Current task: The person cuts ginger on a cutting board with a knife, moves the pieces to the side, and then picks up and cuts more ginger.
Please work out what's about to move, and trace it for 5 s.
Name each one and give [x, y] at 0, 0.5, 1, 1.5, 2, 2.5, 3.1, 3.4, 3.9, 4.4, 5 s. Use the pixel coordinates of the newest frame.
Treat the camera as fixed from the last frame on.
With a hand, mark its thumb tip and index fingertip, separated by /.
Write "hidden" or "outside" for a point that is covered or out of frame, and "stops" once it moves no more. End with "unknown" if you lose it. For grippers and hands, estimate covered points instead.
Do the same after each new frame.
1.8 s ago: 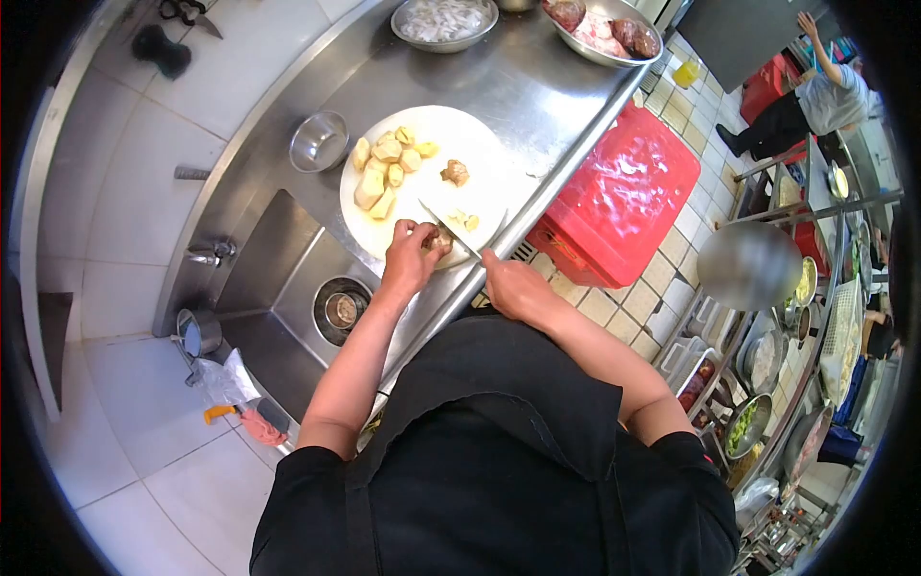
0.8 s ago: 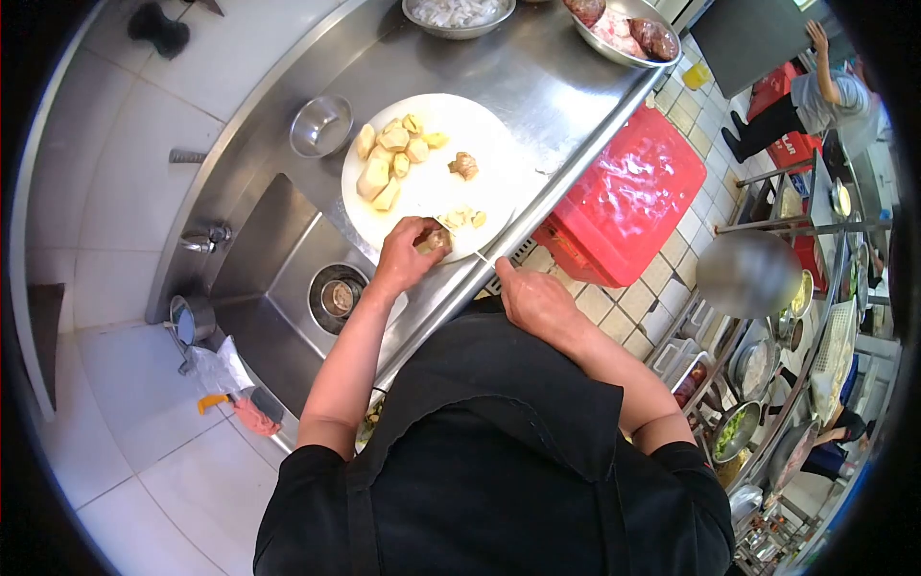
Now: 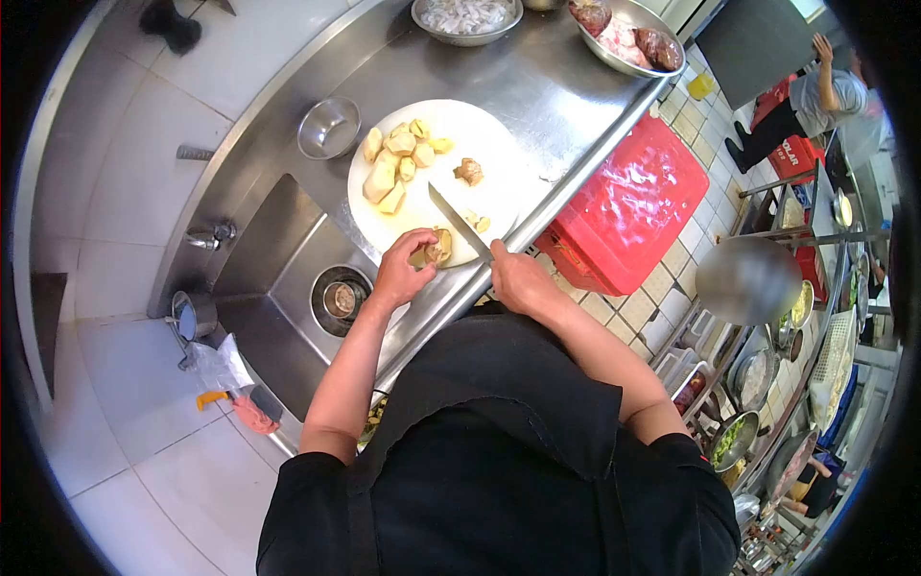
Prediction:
steel cleaver knife: [462, 226] [458, 239] [461, 217] [471, 249] [491, 238] [502, 236] [589, 216] [614, 239] [535, 233] [489, 252] [478, 254]
large ginger chunk: [437, 246] [439, 249] [426, 243] [404, 239] [443, 235] [446, 240] [444, 237] [444, 237] [444, 237] [445, 240] [433, 251]
left hand: [435, 260]/[434, 237] [445, 252]/[443, 232] [424, 251]/[417, 230] [393, 238]/[393, 216] [441, 238]/[428, 220] [454, 253]/[445, 226] [509, 245]/[505, 235] [500, 228]/[501, 219] [435, 223]/[428, 203] [455, 244]/[440, 227] [446, 245]/[432, 225]
right hand: [499, 266]/[500, 256] [501, 275]/[498, 262] [500, 254]/[501, 248] [506, 273]/[508, 265] [523, 274]/[527, 267] [535, 277]/[540, 268] [596, 264]/[599, 259] [614, 283]/[616, 281] [570, 271]/[572, 264] [535, 281]/[528, 267] [536, 285]/[525, 271]

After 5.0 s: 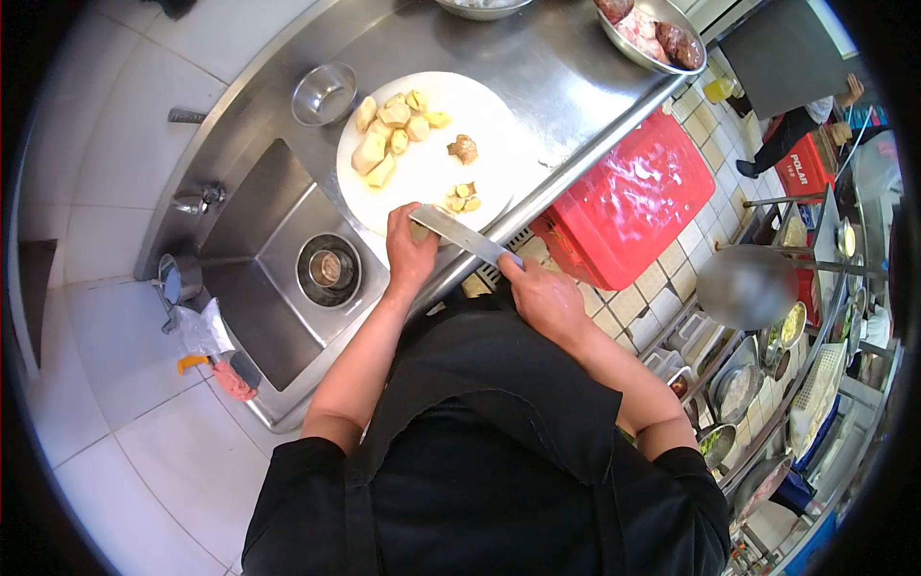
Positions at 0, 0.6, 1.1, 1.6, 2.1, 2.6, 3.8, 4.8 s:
steel cleaver knife: [463, 238] [452, 227] [449, 211] [465, 202] [457, 234] [451, 229] [451, 205] [429, 213]
left hand: [433, 224]/[419, 202] [435, 223]/[421, 211] [436, 222]/[423, 211] [430, 227]/[423, 209] [431, 229]/[421, 211] [431, 230]/[424, 212] [417, 240]/[418, 215] [433, 241]/[416, 213]
right hand: [520, 276]/[510, 260] [507, 263]/[496, 249] [494, 239]/[482, 216] [495, 240]/[491, 227] [514, 273]/[508, 258] [510, 265]/[501, 247] [481, 242]/[480, 229] [473, 244]/[467, 229]

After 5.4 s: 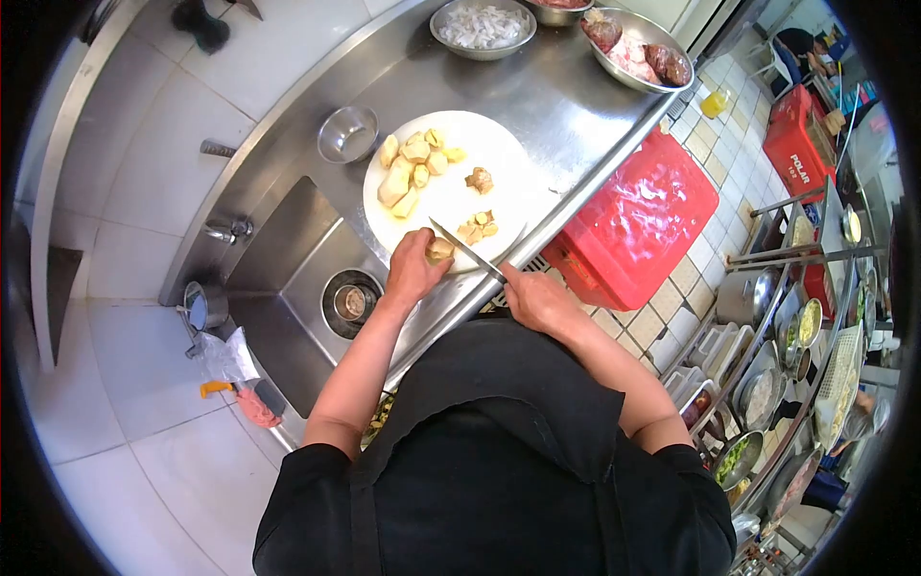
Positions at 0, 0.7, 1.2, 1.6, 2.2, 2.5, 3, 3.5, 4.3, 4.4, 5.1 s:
steel cleaver knife: [469, 253] [471, 246] [470, 251] [470, 243] [469, 253] [464, 245] [457, 236] [456, 229] [457, 248] stops
right hand: [509, 283]/[508, 268] [503, 274]/[501, 260] [503, 282]/[503, 269] [505, 280]/[504, 265] [509, 285]/[509, 274] [504, 282]/[503, 267] [495, 265]/[494, 255] [488, 262]/[490, 250] [502, 290]/[496, 273] [497, 283]/[493, 267] [496, 285]/[498, 275]

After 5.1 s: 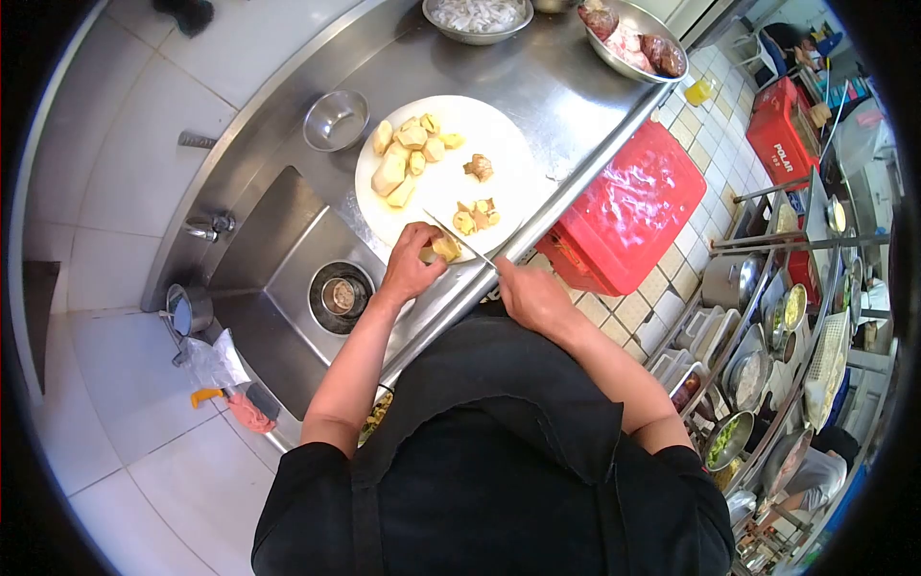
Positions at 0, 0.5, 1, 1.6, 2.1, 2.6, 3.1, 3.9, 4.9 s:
steel cleaver knife: [462, 240] [449, 230] [468, 244] [464, 225] [514, 241] [531, 255] [513, 266] [489, 250] [466, 247]
large ginger chunk: [443, 248] [444, 247] [444, 243] [443, 248] [439, 175] stops
small unpeeled ginger knob: [478, 167] [478, 167] [478, 167] [478, 167] [478, 167] [483, 169] [439, 203] [445, 241] [447, 243]
left hand: [440, 253]/[437, 229] [441, 253]/[437, 229] [446, 249]/[435, 228] [442, 258]/[429, 239] [435, 185]/[426, 172] [472, 169]/[492, 150] [441, 195]/[432, 189] [445, 242]/[437, 229] [446, 244]/[436, 232]
right hand: [504, 277]/[504, 266] [492, 257]/[492, 250] [509, 278]/[510, 265] [498, 262]/[499, 249] [542, 282]/[545, 271] [560, 298]/[563, 279] [552, 301]/[549, 286] [524, 285]/[521, 268] [504, 283]/[507, 279]

